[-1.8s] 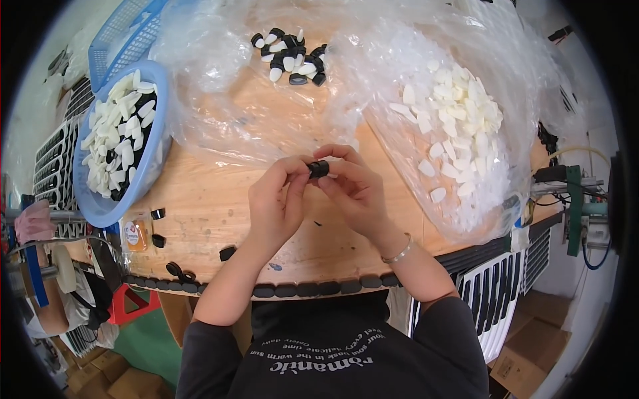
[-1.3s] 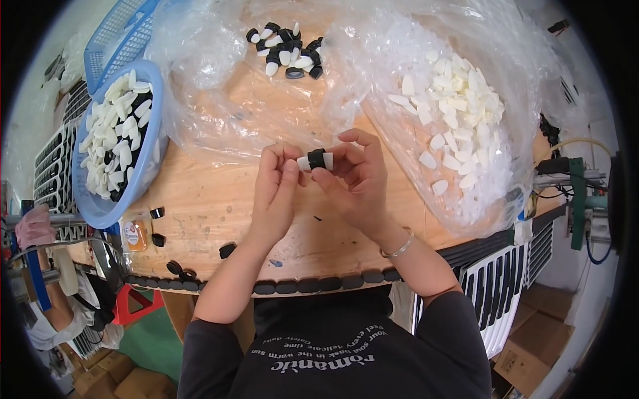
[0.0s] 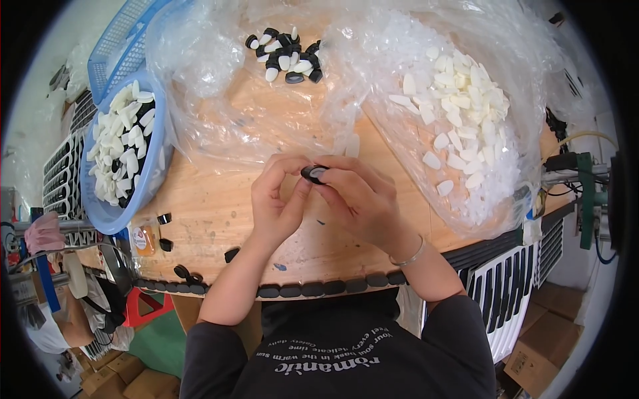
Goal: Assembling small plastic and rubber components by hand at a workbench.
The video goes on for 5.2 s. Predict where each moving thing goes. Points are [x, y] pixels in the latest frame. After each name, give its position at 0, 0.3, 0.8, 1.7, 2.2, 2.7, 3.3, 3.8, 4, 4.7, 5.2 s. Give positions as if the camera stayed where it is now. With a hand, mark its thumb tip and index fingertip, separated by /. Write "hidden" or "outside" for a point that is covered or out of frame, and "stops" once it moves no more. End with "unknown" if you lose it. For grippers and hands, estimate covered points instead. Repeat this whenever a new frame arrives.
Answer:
black rubber ring: [313, 175] [312, 173] [322, 174] [319, 177] [317, 184] [314, 191] [312, 182] [310, 177] [315, 173] [282, 160] [295, 163]
white tapered plastic piece: [316, 173] [315, 172] [325, 172] hidden hidden hidden [312, 181] [311, 176] [315, 173] [282, 160] [293, 164]
left hand: [309, 180]/[309, 166] [305, 178]/[306, 166] [309, 181]/[310, 172] [302, 183]/[308, 172] [304, 188]/[308, 180] [304, 193]/[305, 188] [306, 188]/[308, 174] [308, 182]/[305, 164] [309, 181]/[304, 158] [293, 173]/[278, 145] [304, 174]/[288, 145]
right hand: [321, 183]/[323, 174] [321, 181]/[322, 173] [322, 185]/[324, 172] [320, 188]/[321, 176] [319, 196]/[321, 186] [318, 200]/[323, 191] [318, 195]/[322, 186] [318, 188]/[320, 182] [315, 187]/[322, 179] [375, 141]/[378, 128] [421, 104]/[418, 98]

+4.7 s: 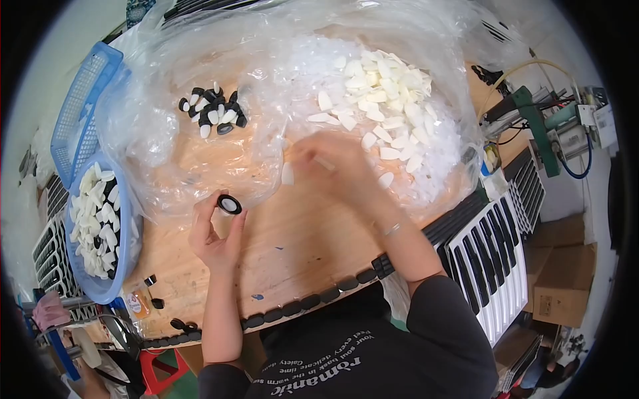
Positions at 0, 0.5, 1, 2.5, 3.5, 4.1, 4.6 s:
black rubber ring: [229, 204] [241, 203] [248, 205] [259, 208] [263, 216] [264, 214] [243, 203]
white tapered plastic piece: [229, 204] [239, 205] [246, 206] [259, 208] hidden hidden [241, 204]
small translucent plastic insert: hidden hidden hidden [265, 208] hidden hidden [243, 203]
left hand: [242, 212]/[221, 193] [251, 211]/[230, 190] [259, 214]/[237, 192] [266, 214]/[251, 195] [273, 223]/[254, 201] [266, 218]/[252, 201] [254, 212]/[232, 192]
right hand: [299, 164]/[299, 152] [342, 114]/[339, 110] [382, 151]/[379, 148] [278, 212]/[275, 205] [263, 218]/[256, 210] [260, 214]/[256, 211] [312, 103]/[311, 99]

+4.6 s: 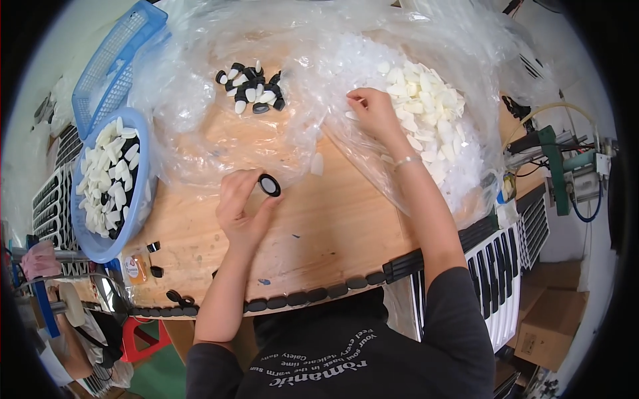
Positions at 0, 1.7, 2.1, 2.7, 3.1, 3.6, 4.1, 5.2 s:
black rubber ring: [269, 185] [287, 199] [286, 186] [293, 180] hidden hidden hidden hidden
white tapered plastic piece: [267, 186] hidden [275, 195] [281, 190] hidden hidden hidden hidden
black rubber ring: [216, 273] [216, 273] [216, 273] [216, 274] [217, 274] [300, 218] [297, 209] [282, 185]
white tapered plastic piece: [355, 116] [355, 116] [355, 116] [355, 116] [355, 117] [354, 118] [328, 142] [296, 187]
left hand: [277, 195]/[260, 171] [293, 205]/[280, 185] [289, 197]/[278, 172] [253, 192]/[258, 195] [223, 274]/[215, 257] [294, 218]/[299, 208] [300, 216]/[297, 203] [277, 197]/[273, 186]
right hand: [349, 101]/[348, 96] [290, 192]/[281, 187] [287, 188]/[281, 175] [291, 189]/[289, 180] [315, 72]/[330, 47] [363, 122]/[359, 114] [334, 147]/[333, 138] [290, 198]/[285, 186]

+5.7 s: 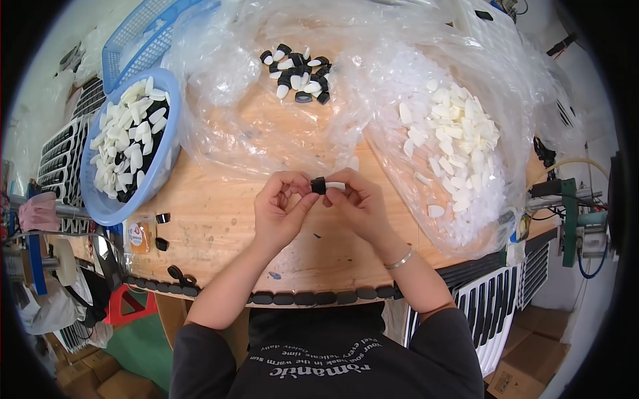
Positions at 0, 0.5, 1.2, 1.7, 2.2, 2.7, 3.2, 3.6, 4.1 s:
black rubber ring: [318, 186] [320, 188] [315, 192] [319, 188] [327, 183] [325, 194] [328, 192] stops
white tapered plastic piece: [333, 186] [336, 192] [324, 197] [325, 193] [320, 185] [321, 196] [319, 194] [314, 198] [311, 197]
left hand: [314, 199]/[305, 182] [315, 200]/[311, 186] [301, 185]/[303, 184] [303, 188]/[305, 186] [307, 189]/[311, 187] [303, 192]/[307, 193] [307, 195]/[311, 192] [309, 202]/[316, 194] [308, 199]/[313, 184]
right hand: [327, 195]/[323, 184] [324, 202]/[320, 187] [326, 192]/[333, 167] [315, 202]/[314, 178] [322, 198]/[322, 177] [320, 205]/[332, 190] [323, 204]/[327, 195] [322, 208]/[327, 198] [323, 211]/[328, 205]

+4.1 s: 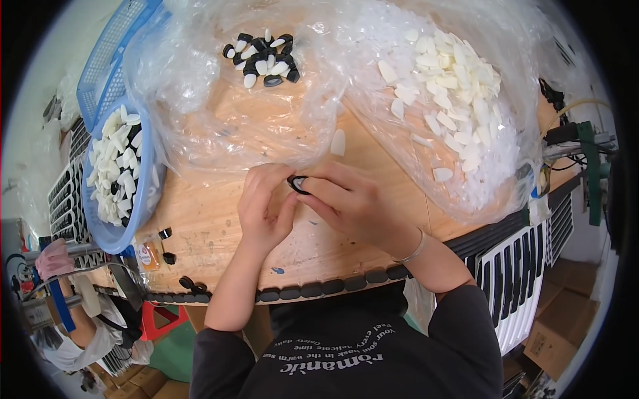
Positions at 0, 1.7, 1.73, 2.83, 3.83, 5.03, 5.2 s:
black rubber ring: [298, 185] [296, 185] [297, 184] [298, 185] hidden [274, 179] [285, 186]
white tapered plastic piece: [299, 184] hidden hidden hidden hidden [273, 179] [285, 187]
left hand: [291, 188]/[292, 172] [297, 185]/[289, 168] [297, 184]/[288, 168] [300, 188]/[292, 169] [300, 181]/[302, 168] [282, 190]/[268, 158] [292, 196]/[279, 164]
right hand: [306, 199]/[308, 192] [307, 188]/[301, 177] [307, 187]/[301, 176] [308, 184]/[306, 181] [308, 177]/[302, 179] [444, 146]/[445, 140] [436, 163]/[437, 156]

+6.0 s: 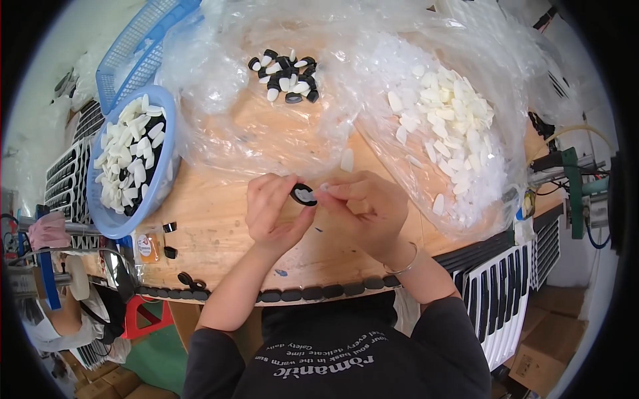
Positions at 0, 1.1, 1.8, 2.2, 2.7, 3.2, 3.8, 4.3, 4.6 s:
black rubber ring: [304, 195] [300, 196] [308, 200] [306, 189] [302, 185] [308, 186] [311, 188] [312, 189] [317, 196]
small translucent plastic insert: [324, 187] [302, 198] hidden hidden [302, 185] [308, 186] [311, 188] hidden hidden
left hand: [306, 201]/[296, 176] [303, 203]/[291, 178] [310, 203]/[307, 181] [308, 195]/[303, 170] [302, 196]/[298, 166] [308, 196]/[305, 169] [312, 197]/[308, 171] [313, 199]/[310, 174] [317, 204]/[316, 179]
right hand: [321, 196]/[332, 193] [310, 209]/[307, 197] [305, 198]/[299, 188] [310, 188]/[303, 187] [384, 97]/[382, 92] [379, 105]/[378, 98] [353, 150]/[347, 147] [313, 184]/[307, 174] [315, 192]/[308, 187]

